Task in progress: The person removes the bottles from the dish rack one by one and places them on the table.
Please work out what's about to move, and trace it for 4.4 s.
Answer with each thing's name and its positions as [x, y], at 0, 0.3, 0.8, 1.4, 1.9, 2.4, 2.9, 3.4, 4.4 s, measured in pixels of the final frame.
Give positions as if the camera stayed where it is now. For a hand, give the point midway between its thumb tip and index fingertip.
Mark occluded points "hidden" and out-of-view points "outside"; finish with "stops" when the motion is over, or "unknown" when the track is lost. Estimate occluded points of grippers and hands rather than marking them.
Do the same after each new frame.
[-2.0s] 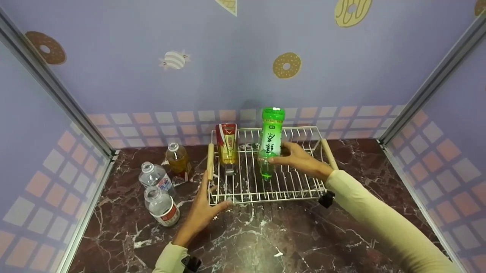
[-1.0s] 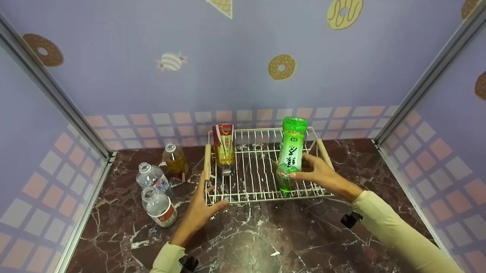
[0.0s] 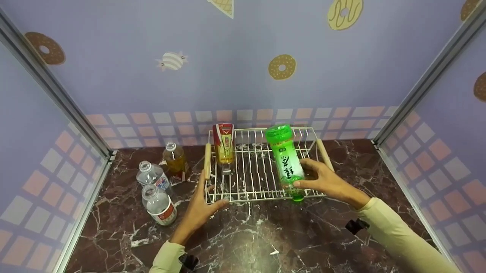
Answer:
green tea bottle: [286, 160] [281, 162] [274, 170] [271, 178] [271, 183] [272, 188] [272, 193] [271, 198] [268, 211]
left hand: [213, 181] [213, 180] [213, 181] [213, 181] [213, 178] [220, 180] [234, 188] [243, 193] [258, 210]
right hand: [290, 173] [291, 171] [290, 173] [290, 174] [289, 178] [291, 181] [291, 186] [289, 191] [278, 204]

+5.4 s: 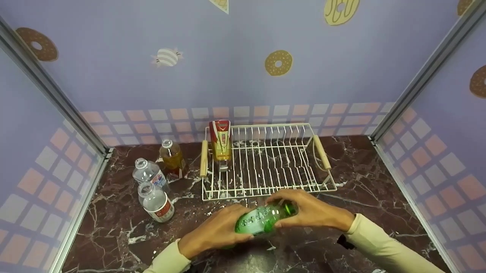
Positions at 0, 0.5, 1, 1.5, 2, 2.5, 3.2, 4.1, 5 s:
green tea bottle: [260, 219] [230, 215] [197, 214] [186, 193] [184, 178] stops
left hand: [251, 221] [226, 217] [196, 213] [184, 193] [182, 179] [180, 176] [188, 189] [194, 193] [210, 190]
right hand: [268, 210] [277, 194] [277, 192] [277, 192] [279, 192] [279, 193] [280, 190] stops

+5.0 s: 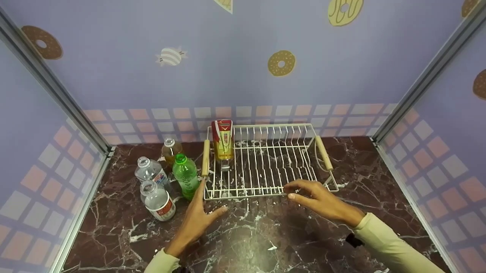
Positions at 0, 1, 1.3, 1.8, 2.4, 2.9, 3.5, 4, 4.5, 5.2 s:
left hand: [212, 189] [210, 182] [212, 180] stops
right hand: [284, 189] [284, 186] [283, 181] [277, 170] [270, 161] [264, 153] [252, 150] [240, 145] [232, 143] [223, 146]

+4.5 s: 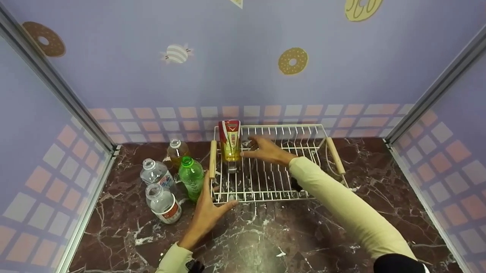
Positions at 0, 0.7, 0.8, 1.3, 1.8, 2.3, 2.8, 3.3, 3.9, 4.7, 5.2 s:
amber bottle with red and yellow label: [230, 143] [230, 144] [230, 144] [229, 143] [241, 141] [256, 148] [270, 160] [278, 166] [278, 182] [281, 188] [279, 199]
left hand: [220, 182] [220, 182] [220, 182] [220, 182] [220, 182] [220, 182] [220, 182] [220, 181] [219, 181] [222, 188] [231, 193]
right hand: [239, 144] [230, 147] [230, 146] [229, 148] [243, 145] [260, 151] [274, 163] [283, 170] [285, 178] [290, 184] [289, 191]

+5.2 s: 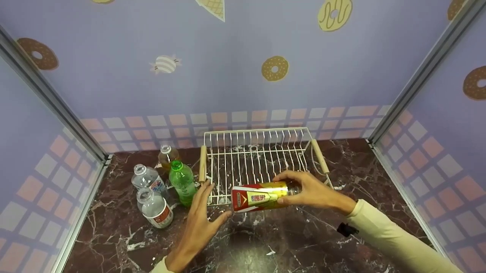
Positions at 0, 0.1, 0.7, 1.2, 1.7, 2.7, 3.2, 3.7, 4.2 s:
amber bottle with red and yellow label: [264, 196] [263, 197] [262, 207] [259, 216] [261, 221] stops
left hand: [220, 194] [221, 195] [237, 205] [245, 213] [253, 220] [257, 223] [253, 220] stops
right hand: [274, 189] [274, 190] [271, 199] [268, 208] [265, 215] [263, 213] [270, 197] [277, 190] [280, 189]

